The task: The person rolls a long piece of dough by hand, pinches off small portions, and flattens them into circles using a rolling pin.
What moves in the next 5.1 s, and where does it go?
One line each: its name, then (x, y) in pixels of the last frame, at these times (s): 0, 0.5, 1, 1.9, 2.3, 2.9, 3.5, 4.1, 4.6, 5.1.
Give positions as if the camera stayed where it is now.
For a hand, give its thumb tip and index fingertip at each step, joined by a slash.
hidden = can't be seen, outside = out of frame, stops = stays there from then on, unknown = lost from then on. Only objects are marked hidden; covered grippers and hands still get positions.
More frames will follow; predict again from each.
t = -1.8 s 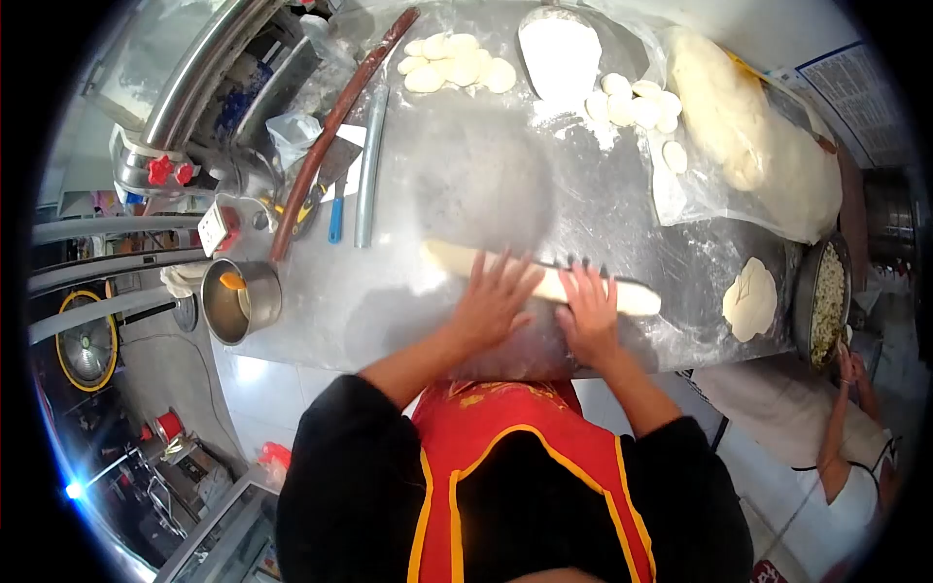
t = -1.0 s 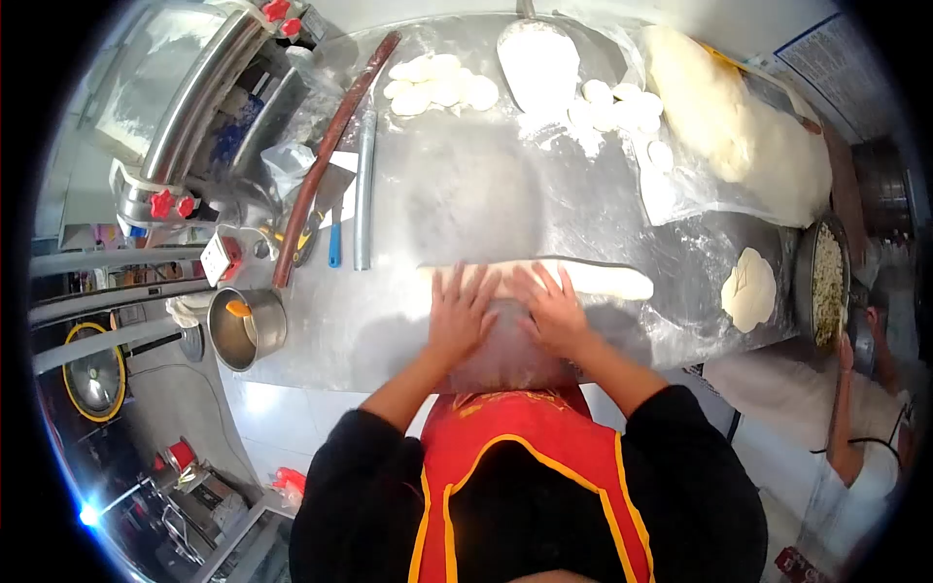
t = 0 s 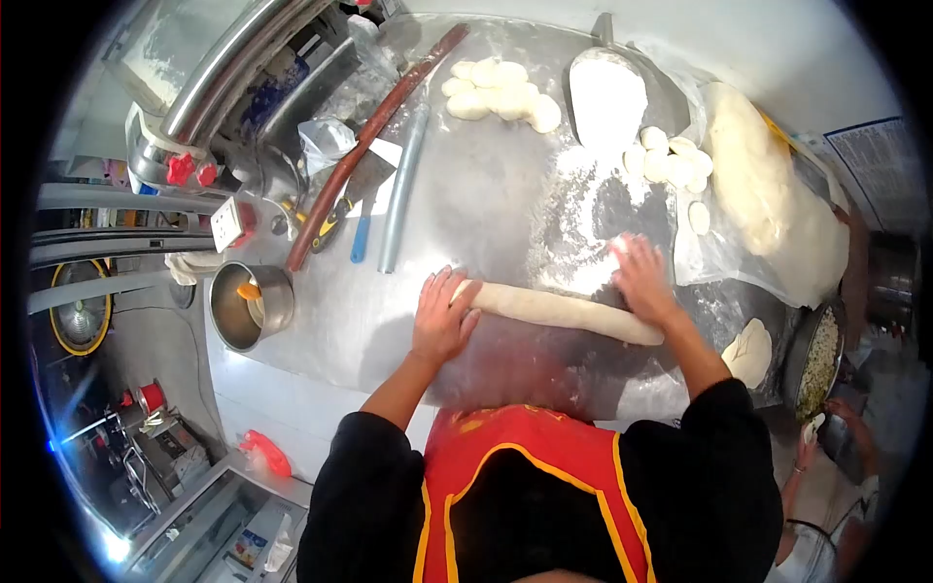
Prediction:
long dough log: (551, 309) (548, 308) (535, 344) (551, 353) (551, 353) (565, 279) (544, 332) (512, 323) (496, 303) (498, 314)
left hand: (475, 312)/(477, 283) (486, 322)/(484, 291) (515, 379)/(527, 355) (642, 322)/(648, 287) (539, 293)/(535, 257) (555, 238)/(544, 197) (507, 338)/(515, 312) (479, 335)/(475, 300) (410, 241)/(386, 223) (453, 273)/(447, 241)
right hand: (611, 277)/(610, 245) (544, 305)/(551, 272) (604, 285)/(629, 265) (658, 347)/(669, 326) (598, 286)/(612, 263) (615, 256)/(640, 230) (612, 362)/(624, 331) (477, 354)/(491, 315) (490, 306)/(505, 268) (505, 278)/(520, 244)

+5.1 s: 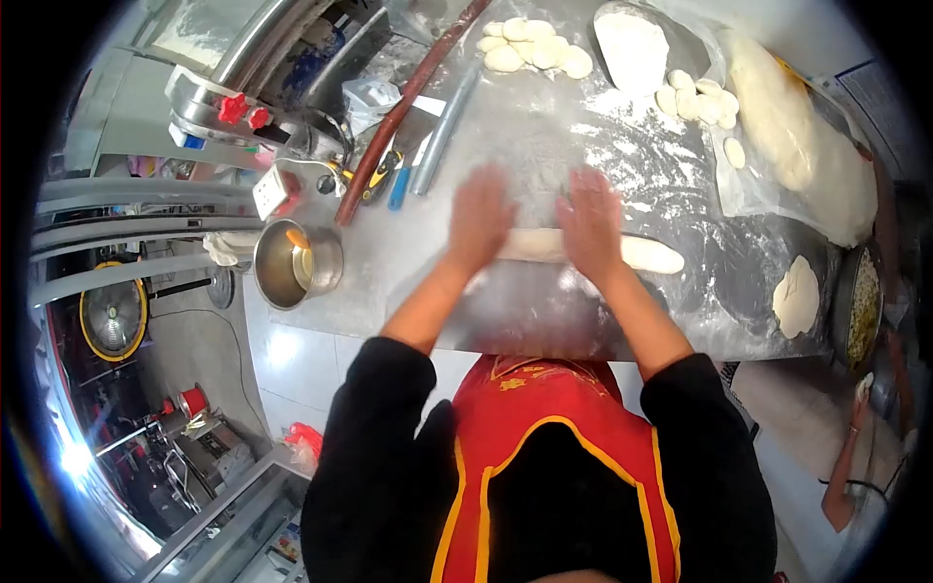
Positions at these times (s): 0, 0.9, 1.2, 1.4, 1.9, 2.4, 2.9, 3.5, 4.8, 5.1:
long dough log: (557, 246) (579, 272) (589, 225) (591, 247) (593, 244) (586, 248) (575, 246) (572, 241) (557, 240) (554, 239)
small dough portion: hidden hidden hidden hidden hidden hidden (699, 248) (679, 147) stops
left hand: (510, 207)/(501, 174) (565, 299)/(572, 258) (578, 214)/(574, 179) (590, 263)/(589, 222) (678, 271)/(666, 241) (674, 262)/(666, 246) (664, 242)/(655, 241) (657, 252)/(647, 225) (631, 253)/(623, 225) (639, 258)/(633, 228)
right hand: (562, 205)/(573, 171) (605, 312)/(618, 268) (639, 213)/(656, 183) (662, 277)/(674, 239) (687, 263)/(686, 236) (678, 259)/(679, 248) (694, 247)/(690, 236) (674, 182)/(681, 154) (678, 191)/(694, 172) (630, 247)/(630, 228)

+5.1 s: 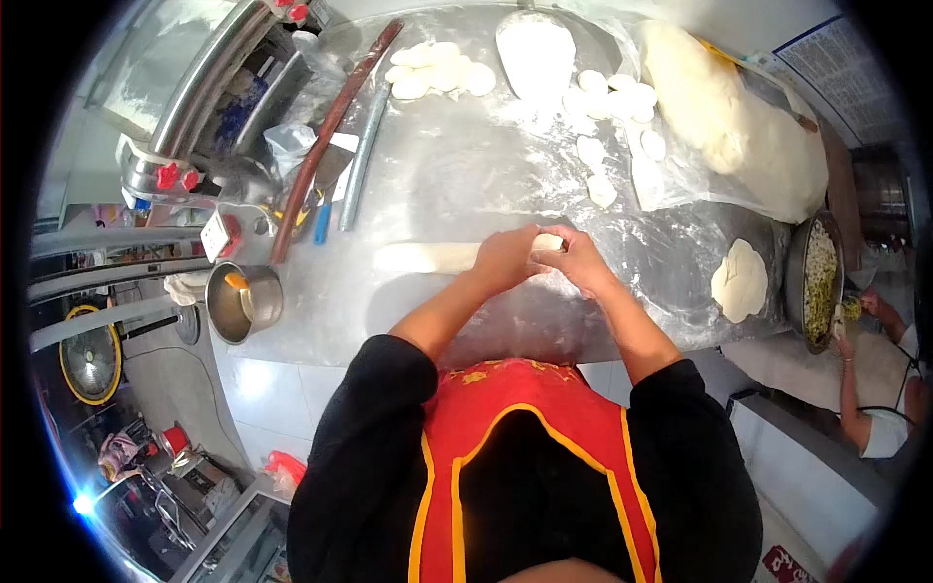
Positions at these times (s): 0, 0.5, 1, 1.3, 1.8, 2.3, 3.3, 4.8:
long dough log: (464, 257) (470, 259) (446, 253) (446, 252) (449, 257) (426, 251) (414, 255) (417, 251)
small dough portion: hidden (559, 249) (554, 150) stops
small dough portion: hidden hidden hidden hidden (530, 243) (557, 188) (565, 196) (565, 196)
small dough portion: hidden hidden hidden hidden hidden hidden (507, 240) (526, 164)
left hand: (546, 266)/(539, 237) (536, 262)/(530, 256) (512, 261)/(500, 232) (524, 255)/(514, 232) (515, 259)/(509, 259) (492, 250)/(471, 225) (481, 231)/(466, 230) (464, 244)/(441, 220)
right hand: (534, 256)/(537, 237) (545, 262)/(545, 252) (544, 163)/(557, 147) (513, 246)/(517, 221) (517, 254)/(520, 241) (550, 204)/(564, 183) (496, 239)/(495, 227) (523, 215)/(532, 192)

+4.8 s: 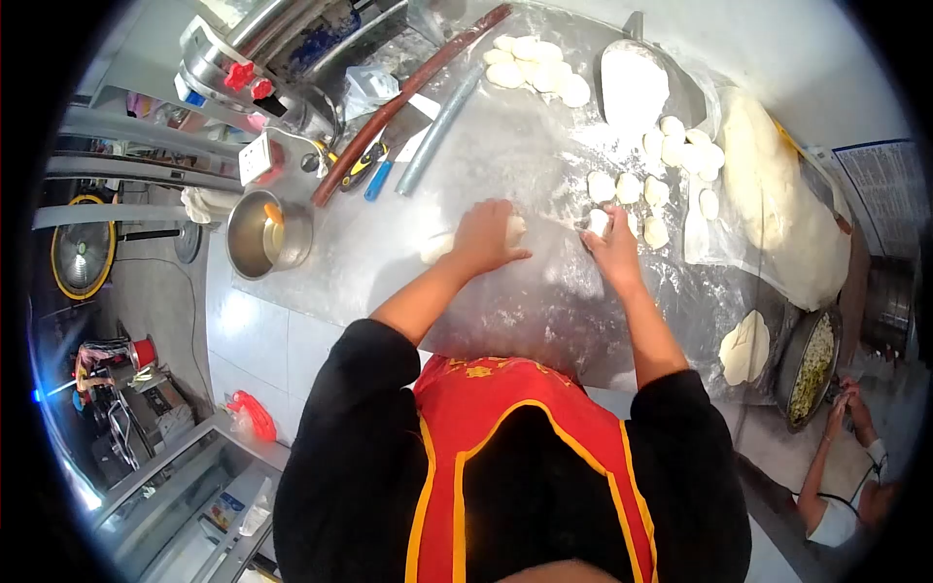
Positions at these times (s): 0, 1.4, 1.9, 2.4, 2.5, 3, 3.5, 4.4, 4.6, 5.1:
long dough log: (474, 238) (465, 228) (506, 233) (501, 263) (497, 264) (496, 241) (507, 252) (473, 236) (466, 233) (495, 243)
small dough portion: hidden (560, 215) (568, 179) stops
small dough portion: hidden hidden hidden (537, 254) (540, 258) (566, 216) (565, 223) stops
small dough portion: hidden hidden hidden hidden hidden hidden hidden (515, 259) (533, 174) (533, 178)
left hand: (523, 245)/(506, 215) (516, 228)/(498, 215) (514, 252)/(501, 228) (522, 269)/(518, 267) (520, 271)/(515, 271) (511, 261)/(492, 233) (511, 273)/(497, 246) (483, 244)/(469, 241) (481, 248)/(459, 223) (506, 264)/(488, 237)
right hand: (585, 234)/(598, 215) (545, 229)/(545, 209) (521, 233)/(528, 205) (524, 262)/(527, 251) (527, 269)/(528, 259) (556, 228)/(567, 204) (509, 260)/(515, 230) (501, 266)/(497, 251) (523, 187)/(536, 157) (480, 252)/(479, 229)

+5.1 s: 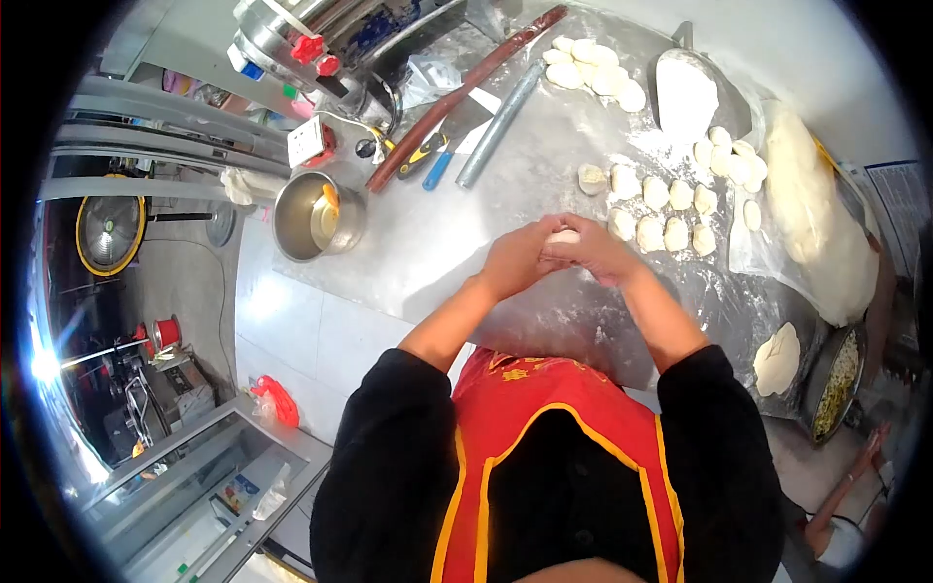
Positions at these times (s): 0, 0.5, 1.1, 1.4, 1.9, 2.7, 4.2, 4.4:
long dough log: (560, 239) (563, 250) (538, 258) (505, 257) hidden hidden (551, 315) (579, 287)
small dough portion: hidden hidden (568, 274) (574, 216) stops
left hand: (569, 261)/(552, 233) (562, 263)/(549, 255) (539, 263)/(529, 264) (531, 262)/(502, 263) (518, 224)/(531, 225) (621, 231)/(646, 244) (557, 314)/(552, 312) (584, 290)/(577, 286)
right hand: (547, 247)/(543, 225) (557, 261)/(561, 249) (559, 275)/(555, 263) (567, 228)/(575, 202) (639, 196)/(646, 184) (618, 283)/(634, 258) (682, 188)/(683, 189) (685, 200)/(685, 191)

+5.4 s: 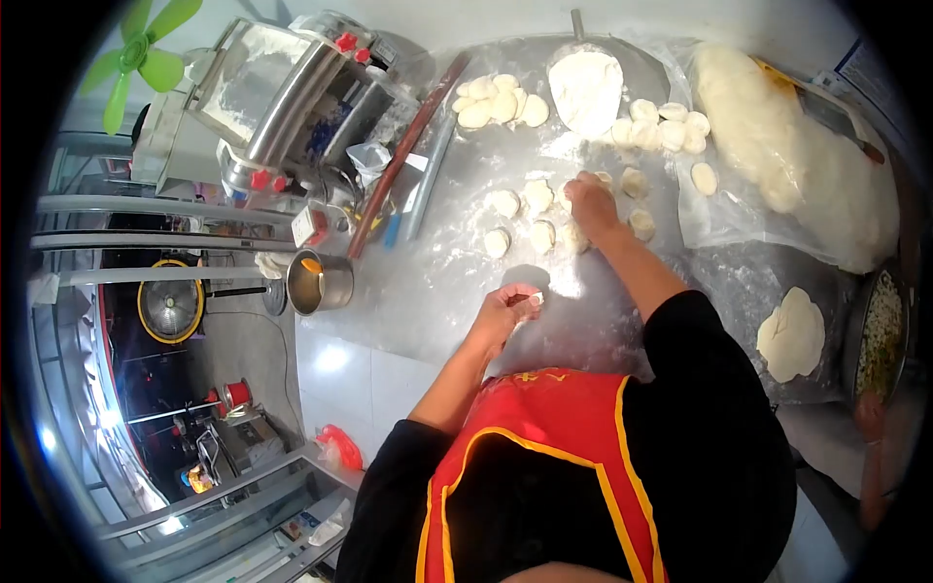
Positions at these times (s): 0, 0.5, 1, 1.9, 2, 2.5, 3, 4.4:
long dough log: (534, 300) (551, 300) (556, 292) hidden hidden hidden hidden hidden
left hand: (537, 299)/(537, 295) (549, 290)/(550, 289) (565, 286)/(566, 283) (600, 220)/(593, 214) (578, 215)/(575, 208) (442, 278)/(439, 276) (457, 277)/(457, 274) (451, 288)/(425, 276)
right hand: (569, 195)/(567, 188) (555, 297)/(552, 291) (649, 223)/(648, 221) (651, 196)/(654, 190) (638, 158)/(645, 150) (581, 119)/(577, 97) (551, 178)/(536, 173) (563, 156)/(557, 150)

